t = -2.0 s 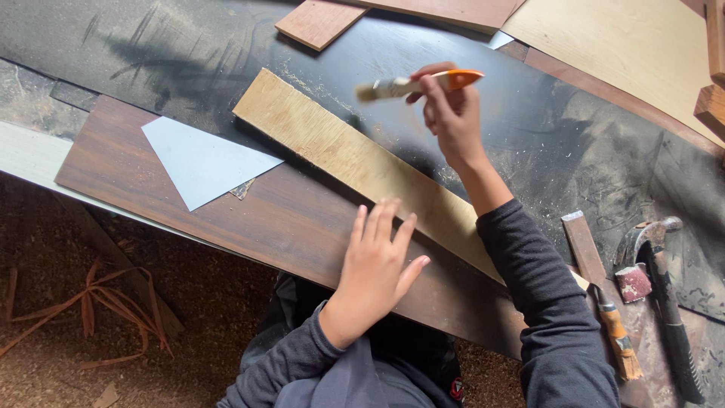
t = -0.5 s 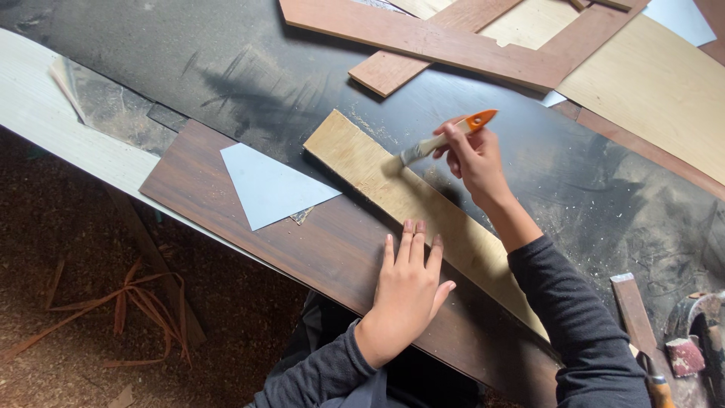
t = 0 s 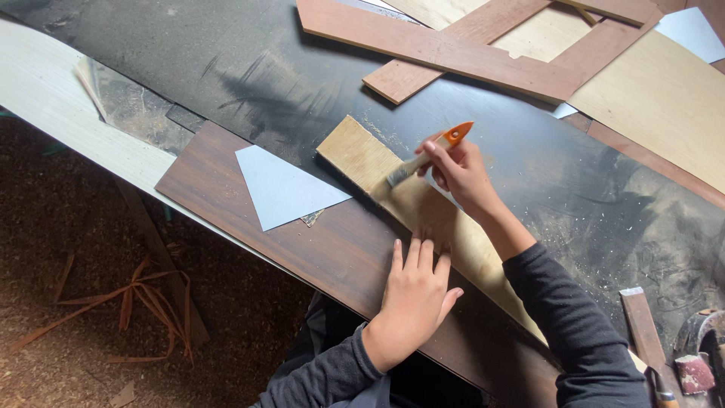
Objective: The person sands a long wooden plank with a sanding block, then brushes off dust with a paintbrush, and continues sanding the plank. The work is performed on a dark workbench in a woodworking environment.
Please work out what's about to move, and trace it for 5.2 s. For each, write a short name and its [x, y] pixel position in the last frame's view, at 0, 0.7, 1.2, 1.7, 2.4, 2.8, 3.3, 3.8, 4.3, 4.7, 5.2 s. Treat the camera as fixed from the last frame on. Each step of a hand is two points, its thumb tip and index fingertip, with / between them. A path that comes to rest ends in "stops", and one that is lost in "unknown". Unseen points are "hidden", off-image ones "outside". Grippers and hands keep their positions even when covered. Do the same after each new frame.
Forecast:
paintbrush with orange-tipped handle: [424, 158] [428, 145] [428, 147] [429, 129] [438, 151] [429, 145] [431, 136] [421, 135] [403, 128] [414, 123] [402, 128]
right hand: [431, 144]/[420, 154] [425, 120]/[418, 137] [423, 125]/[418, 140] [442, 120]/[432, 126] [436, 127]/[430, 145] [432, 121]/[425, 136] [436, 112]/[426, 129] [423, 107]/[417, 124] [405, 109]/[398, 120] [417, 96]/[409, 114] [402, 103]/[395, 120]

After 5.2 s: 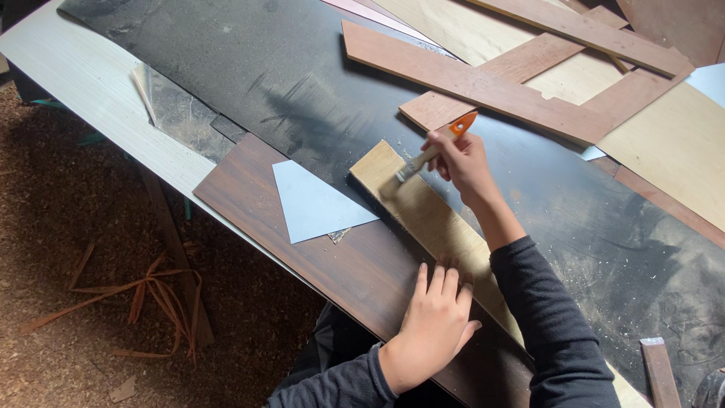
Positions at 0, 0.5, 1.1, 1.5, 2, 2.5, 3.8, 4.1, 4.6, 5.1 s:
paintbrush with orange-tipped handle: [428, 154] [426, 152] [389, 185] [393, 174] [405, 182] [387, 196] [394, 197] [403, 200] [412, 204] [419, 204]
right hand: [430, 131]/[422, 147] [430, 131]/[422, 145] [383, 188]/[382, 181] [387, 179]/[383, 170] [399, 180]/[399, 177] [383, 199]/[378, 193] [391, 197]/[389, 196] [399, 191]/[395, 198] [403, 194]/[406, 204] [411, 193]/[412, 206]

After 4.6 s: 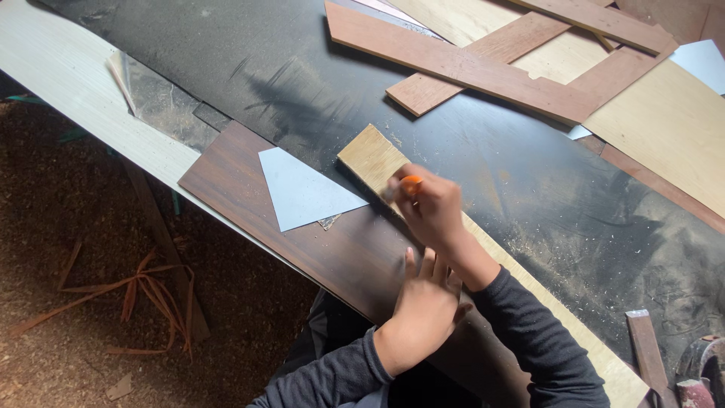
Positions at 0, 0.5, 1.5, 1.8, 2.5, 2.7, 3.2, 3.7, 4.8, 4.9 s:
paintbrush with orange-tipped handle: [401, 188] [408, 188] [404, 204] [397, 220] [426, 215] [408, 237] [421, 206] [424, 211] [508, 261] [526, 280]
left hand: [469, 308]/[453, 263] [468, 307]/[453, 261] [466, 304]/[451, 259] [465, 305]/[447, 262] [467, 303]/[448, 265] [469, 300]/[450, 259] [467, 301]/[447, 257] [465, 300]/[444, 262] [477, 294]/[478, 269] [494, 305]/[499, 284]
right hand: [391, 178]/[395, 188] [399, 177]/[401, 190] [394, 194]/[399, 205] [390, 215]/[393, 221] [416, 212]/[419, 212] [399, 231]/[400, 234] [415, 204]/[415, 203] [417, 211]/[415, 207] [516, 261]/[505, 252] [535, 281]/[523, 271]

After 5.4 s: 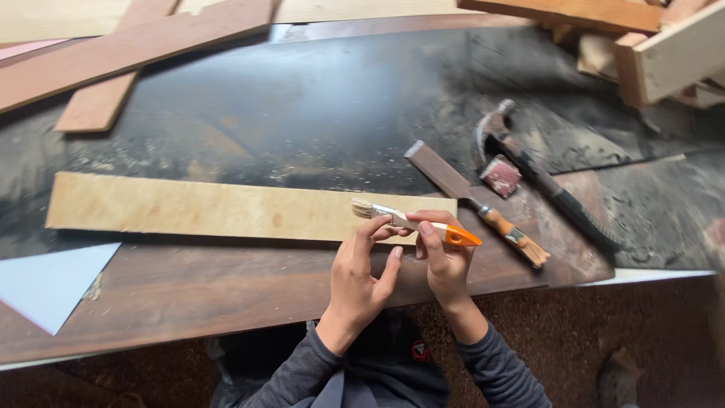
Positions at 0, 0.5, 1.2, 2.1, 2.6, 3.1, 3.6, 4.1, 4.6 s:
paintbrush with orange-tipped handle: [415, 222] [465, 230] [455, 244] [452, 240] [429, 250] [380, 247] [354, 254] [295, 273] [312, 276]
folded dark red sandpaper: [501, 176] [501, 176] [501, 176] [467, 155] [455, 187] [411, 219] [368, 231] [354, 232] [344, 224]
left hand: [397, 250]/[385, 216] [465, 252]/[471, 214] [456, 242]/[461, 218] [459, 251]/[459, 217] [439, 259]/[434, 226] [390, 266]/[381, 233] [351, 271]/[336, 240] [281, 285]/[276, 261] [291, 291]/[292, 271]
right hand: [425, 224]/[415, 218] [485, 234]/[478, 221] [503, 257]/[492, 248] [456, 182]/[459, 164] [447, 210]/[452, 201] [417, 240]/[418, 226] [392, 246]/[388, 231] [388, 230]/[386, 217] [380, 218]/[379, 205]

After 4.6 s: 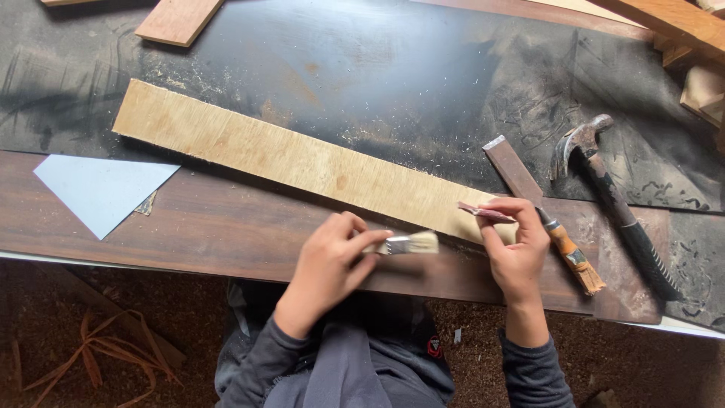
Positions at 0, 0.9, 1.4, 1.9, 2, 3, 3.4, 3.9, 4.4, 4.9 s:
paintbrush with orange-tipped handle: [383, 245] [531, 269] [562, 253] [572, 249] [579, 252] [567, 242] [572, 238] stops
folded dark red sandpaper: [486, 213] [580, 246] [646, 259] [615, 252] [622, 250] [605, 237] [606, 237] [603, 237] [596, 238] [518, 232]
left hand: [374, 252]/[385, 234] [522, 276]/[543, 256] [561, 271]/[577, 246] [592, 281]/[592, 235] [602, 296]/[593, 242] [628, 349]/[598, 264] [636, 354]/[611, 270] [638, 351]/[611, 265] [597, 328]/[584, 249] [500, 296]/[493, 234]
right hand: [482, 217]/[489, 204] [564, 251]/[579, 242] [639, 268]/[653, 271] [607, 256]/[618, 253] [613, 252]/[626, 248] [594, 239]/[596, 230] [593, 240]/[597, 233] [594, 242]/[598, 231] [585, 245]/[594, 231] [513, 241]/[511, 220]

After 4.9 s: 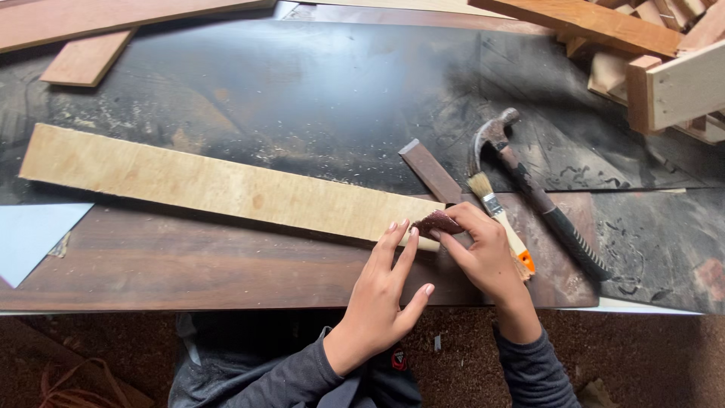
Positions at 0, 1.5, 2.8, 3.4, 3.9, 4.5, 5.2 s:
folded dark red sandpaper: [438, 223] [380, 193] [374, 191] [356, 186] [366, 189] [378, 189] [312, 179]
left hand: [428, 288]/[412, 229] [381, 274]/[360, 214] [382, 273]/[360, 211] [351, 263]/[335, 211] [353, 264]/[336, 212] [334, 257]/[310, 203] [323, 251]/[308, 205]
right hand: [440, 233]/[435, 214] [393, 206]/[378, 190] [383, 204]/[371, 187] [365, 202]/[351, 183] [379, 204]/[364, 187] [388, 202]/[374, 182] [324, 196]/[309, 175]

